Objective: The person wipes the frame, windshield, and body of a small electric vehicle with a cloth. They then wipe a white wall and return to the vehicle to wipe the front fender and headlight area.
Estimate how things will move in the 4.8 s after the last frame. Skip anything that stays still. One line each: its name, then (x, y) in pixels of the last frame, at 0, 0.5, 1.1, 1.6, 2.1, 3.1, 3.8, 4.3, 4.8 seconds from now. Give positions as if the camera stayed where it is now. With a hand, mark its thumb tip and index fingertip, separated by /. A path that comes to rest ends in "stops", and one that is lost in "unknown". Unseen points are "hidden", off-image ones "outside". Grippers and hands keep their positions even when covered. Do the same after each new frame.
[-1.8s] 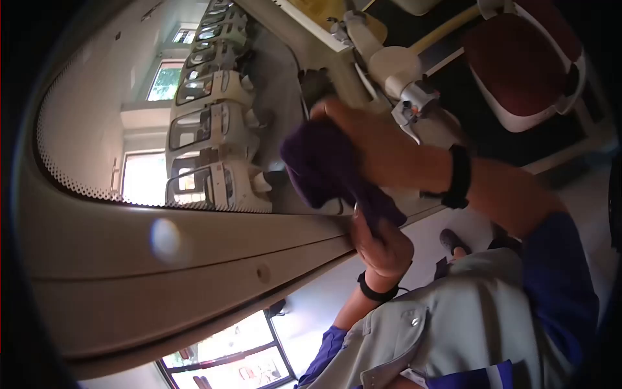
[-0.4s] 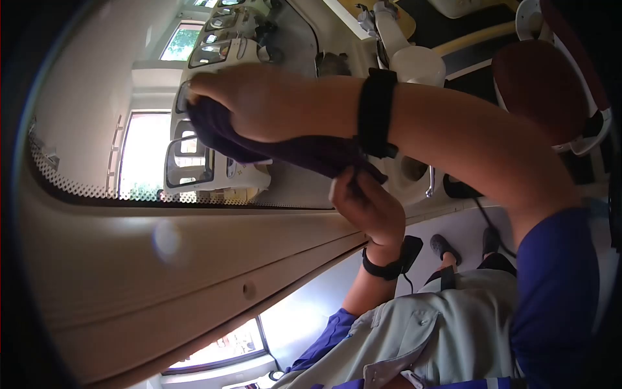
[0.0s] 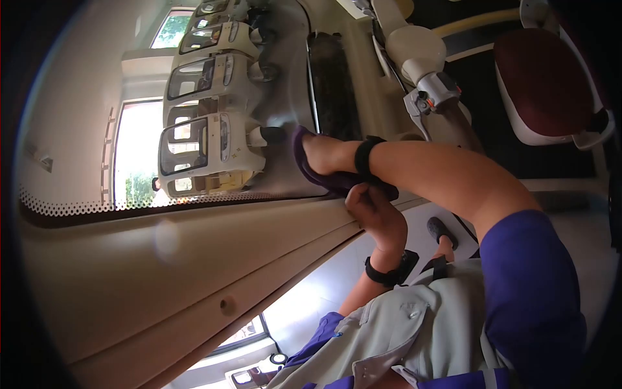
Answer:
purple cloth: (330, 179) (293, 196) (504, 376) (161, 228) (99, 224) (194, 262) (302, 223) (381, 216) (384, 213)
left hand: (370, 188)/(364, 183) (367, 199)/(365, 191) (377, 348)/(358, 370) (227, 233)/(209, 228) (190, 220)/(169, 218) (221, 240)/(195, 229) (308, 222)/(296, 196) (381, 220)/(374, 205) (392, 223)/(393, 216)
right hand: (303, 156)/(301, 142) (176, 170)/(145, 152) (551, 270)/(549, 182) (161, 262)/(149, 232) (69, 238)/(57, 206) (237, 265)/(211, 285) (307, 257)/(285, 259) (385, 234)/(379, 230) (389, 230)/(395, 227)

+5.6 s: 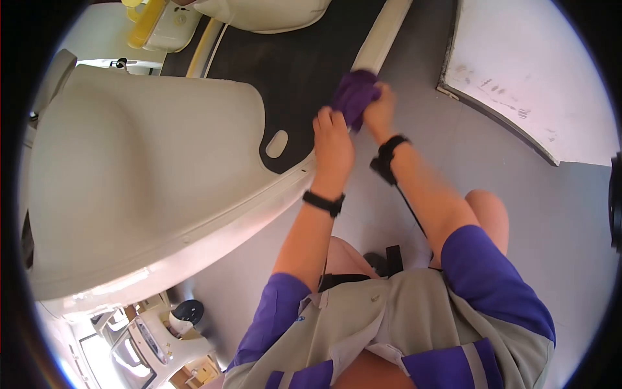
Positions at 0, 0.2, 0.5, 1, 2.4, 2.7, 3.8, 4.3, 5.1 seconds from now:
purple cloth: (355, 95) (362, 96) (335, 155) (328, 156) (379, 75) (389, 48) (322, 158) (261, 196) (217, 260)
left hand: (340, 131)/(340, 118) (338, 130)/(339, 119) (323, 184)/(323, 173) (322, 170)/(319, 166) (369, 100)/(369, 83) (381, 80)/(383, 64) (321, 182)/(316, 167) (289, 230)/(273, 220) (231, 259)/(208, 261)
right hand: (367, 99)/(372, 86) (362, 102)/(367, 94) (324, 154)/(326, 145) (309, 164)/(315, 152) (363, 78)/(365, 70) (380, 49)/(383, 41) (315, 158)/(310, 160) (257, 214)/(249, 202) (218, 274)/(203, 276)

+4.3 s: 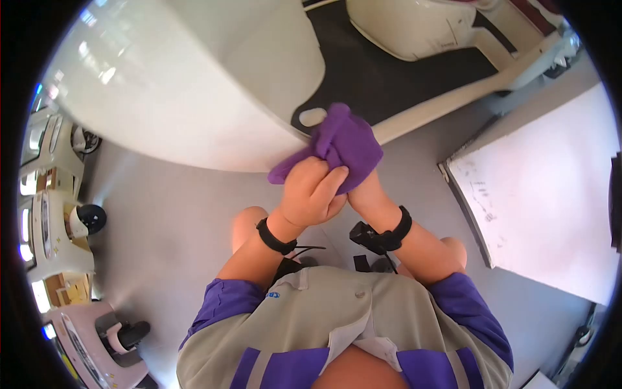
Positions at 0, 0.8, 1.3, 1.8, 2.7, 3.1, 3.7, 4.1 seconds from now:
purple cloth: (342, 146) (266, 169) (209, 127) (206, 116) (132, 23) (123, 7) (129, 2) hidden
left hand: (336, 188)/(345, 171) (259, 180)/(242, 164) (212, 157)/(167, 130) (212, 144)/(176, 124) (145, 117)/(101, 73) (130, 101)/(92, 56) (129, 95)/(79, 55) unknown
right hand: (325, 157)/(323, 143) (248, 184)/(230, 176) (222, 148)/(165, 126) (193, 140)/(150, 114) (150, 95)/(88, 52) unknown

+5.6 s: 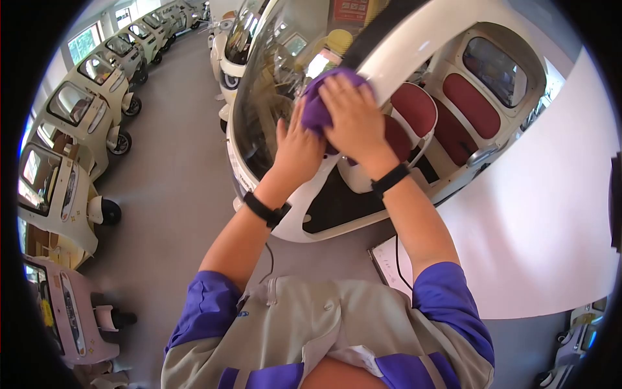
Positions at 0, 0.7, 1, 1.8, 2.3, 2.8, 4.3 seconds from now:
purple cloth: (328, 97) (322, 105) (356, 72) (378, 68) (389, 50) (356, 90) (308, 111)
left hand: (321, 141)/(316, 116) (314, 136)/(316, 105) (342, 105)/(340, 70) (377, 108)/(368, 73) (390, 98)/(380, 65) (369, 127)/(361, 96) (301, 150)/(303, 122)
right hand: (327, 122)/(324, 89) (316, 123)/(316, 97) (343, 91)/(348, 69) (382, 90)/(378, 66) (388, 73)/(386, 49) (362, 107)/(358, 83) (297, 135)/(295, 99)

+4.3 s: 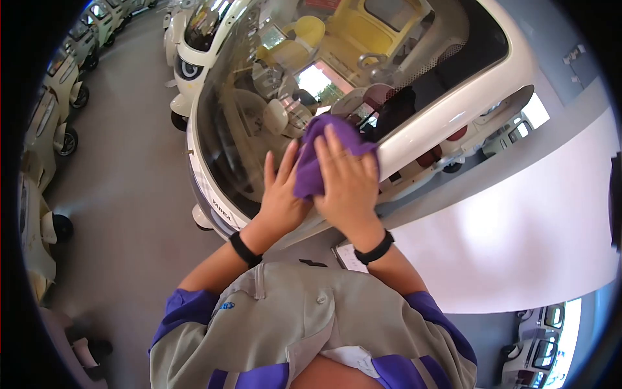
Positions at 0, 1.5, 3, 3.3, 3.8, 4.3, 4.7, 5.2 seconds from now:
purple cloth: (328, 148) (404, 103) (300, 180) (264, 185) (203, 171) (217, 197) (201, 181) (269, 198)
left hand: (310, 191)/(317, 158) (362, 138)/(379, 106) (302, 208)/(303, 186) (269, 218)/(269, 205) (205, 195)/(205, 181) (228, 228)/(231, 211) (215, 209)/(217, 200) (273, 225)/(279, 214)
right hand: (316, 182)/(322, 138) (398, 122)/(411, 79) (313, 206)/(301, 183) (271, 215)/(258, 189) (205, 191)/(198, 171) (215, 213)/(210, 193) (201, 196)/(196, 180) (273, 212)/(274, 199)

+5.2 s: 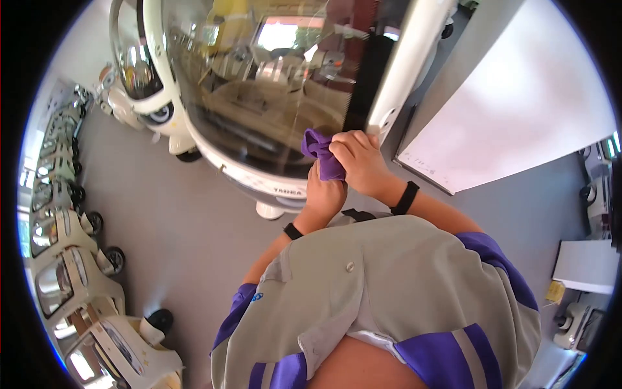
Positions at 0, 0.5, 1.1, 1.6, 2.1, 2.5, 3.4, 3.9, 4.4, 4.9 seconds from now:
purple cloth: (324, 153) (408, 38) outside outside hidden hidden hidden hidden hidden hidden
left hand: (342, 172)/(341, 160) (395, 92)/(394, 66) outside (434, 10)/outside unknown
right hand: (337, 161)/(332, 150) (429, 67)/(433, 46) unknown

